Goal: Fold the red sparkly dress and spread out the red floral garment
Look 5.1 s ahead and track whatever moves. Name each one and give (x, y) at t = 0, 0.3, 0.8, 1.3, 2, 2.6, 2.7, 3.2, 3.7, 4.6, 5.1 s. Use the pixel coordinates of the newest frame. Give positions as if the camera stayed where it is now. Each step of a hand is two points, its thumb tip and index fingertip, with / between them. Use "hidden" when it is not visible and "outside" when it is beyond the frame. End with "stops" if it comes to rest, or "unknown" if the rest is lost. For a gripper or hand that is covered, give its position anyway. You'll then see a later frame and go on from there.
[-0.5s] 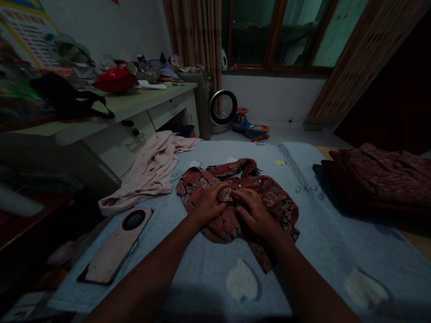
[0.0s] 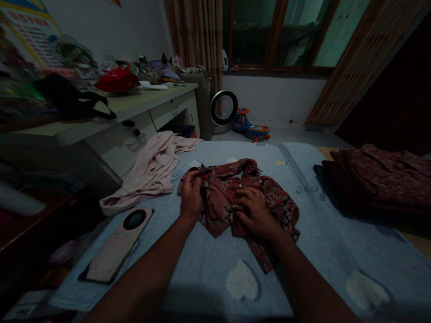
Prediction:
red floral blouse: (238, 202) (240, 200) (241, 200) (242, 197) (242, 200) (241, 200) (241, 200) (241, 200) (242, 201) (242, 201) (245, 196)
right hand: (238, 212)/(234, 204) (258, 195)/(251, 192) (273, 186)/(271, 180) (227, 220)/(233, 210) (257, 194)/(252, 186) (248, 196)/(244, 194) (249, 196)/(244, 195) (254, 194)/(250, 193) (257, 197)/(253, 194) (251, 198)/(247, 197) (236, 208)/(234, 199)

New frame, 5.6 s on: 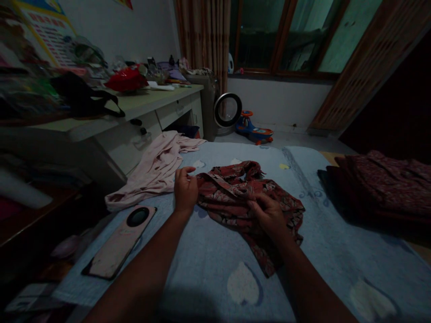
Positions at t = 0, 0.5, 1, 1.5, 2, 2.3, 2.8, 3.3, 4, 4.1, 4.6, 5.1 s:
left hand: (194, 178)/(198, 172) (210, 190)/(210, 192) (219, 188)/(215, 185) (230, 201)/(233, 200) (225, 197)/(230, 195) (224, 198)/(227, 194) (215, 192)/(222, 188) (211, 192)/(219, 189) (216, 195)/(219, 192) (222, 196)/(223, 189) (223, 191)/(225, 192) (228, 196)/(228, 193)
right hand: (249, 202)/(246, 202) (251, 202)/(248, 203) (259, 196)/(255, 193) (243, 214)/(241, 189) (251, 203)/(245, 197) (253, 201)/(248, 196) (257, 201)/(252, 195) (261, 200)/(258, 192) (264, 202)/(259, 192) (264, 201)/(260, 192) (263, 200)/(260, 193) (258, 200)/(253, 195)

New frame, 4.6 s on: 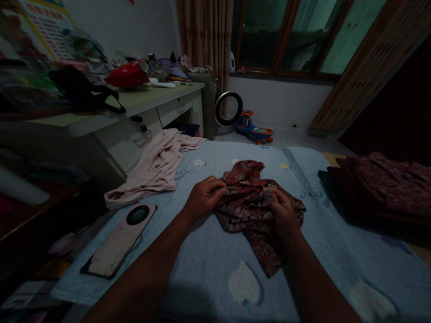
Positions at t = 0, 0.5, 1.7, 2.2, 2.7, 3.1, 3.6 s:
red floral blouse: (255, 207) (255, 207) (255, 209) (253, 211) (254, 214) (251, 214) (238, 246)
left hand: (225, 190)/(226, 191) (230, 195)/(230, 192) (233, 196)/(236, 193) (226, 232)/(225, 233) (233, 184)/(233, 186) (234, 192)/(233, 196) (233, 206)/(238, 212)
right hand: (265, 200)/(261, 192) (259, 200)/(255, 195) (254, 208)/(252, 192) (272, 251)/(260, 241) (284, 198)/(278, 195) (279, 200)/(275, 199) (258, 207)/(249, 210)

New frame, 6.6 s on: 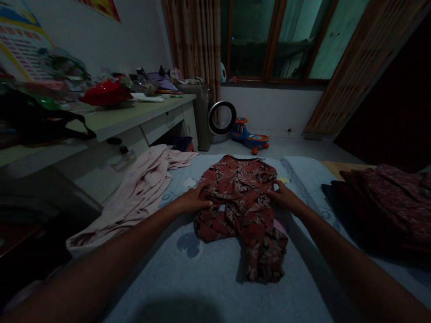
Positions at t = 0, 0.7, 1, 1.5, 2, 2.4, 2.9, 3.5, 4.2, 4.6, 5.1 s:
right hand: (267, 191)/(268, 183) (279, 200)/(280, 191) (262, 251)/(259, 224) (284, 234)/(282, 229) (264, 234)/(251, 221) (273, 213)/(270, 206) (260, 215)/(254, 209) (263, 228)/(264, 204) (308, 207)/(306, 200) (287, 215)/(283, 211) (282, 201)/(278, 192)

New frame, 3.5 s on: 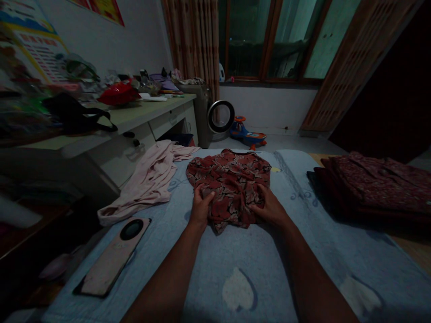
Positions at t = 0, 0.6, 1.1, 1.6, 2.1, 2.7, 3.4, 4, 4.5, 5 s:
right hand: (254, 204)/(255, 187) (291, 187)/(290, 182) (275, 196)/(273, 193) (271, 185)/(269, 178) (290, 171)/(302, 158) (261, 200)/(266, 202) (266, 188)/(263, 187) (252, 198)/(250, 191) (249, 212)/(248, 212) unknown

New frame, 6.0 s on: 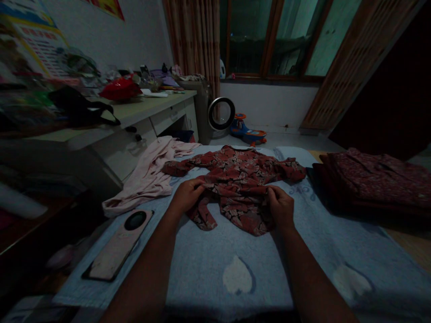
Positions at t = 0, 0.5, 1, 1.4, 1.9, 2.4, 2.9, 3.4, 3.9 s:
left hand: (205, 186)/(209, 187) (209, 177)/(209, 165) (210, 224)/(215, 212) (199, 207)/(202, 207) (192, 220)/(195, 216) (230, 264)/(235, 264) (239, 274)/(243, 275) (240, 279)/(239, 275) (232, 213)/(234, 208)
right hand: (269, 188)/(265, 188) (262, 194)/(269, 178) (235, 222)/(232, 211) (243, 222)/(237, 222) (234, 260)/(222, 263) (273, 231)/(269, 227) (284, 227)/(280, 223) (296, 213)/(295, 211) (300, 215)/(299, 212)

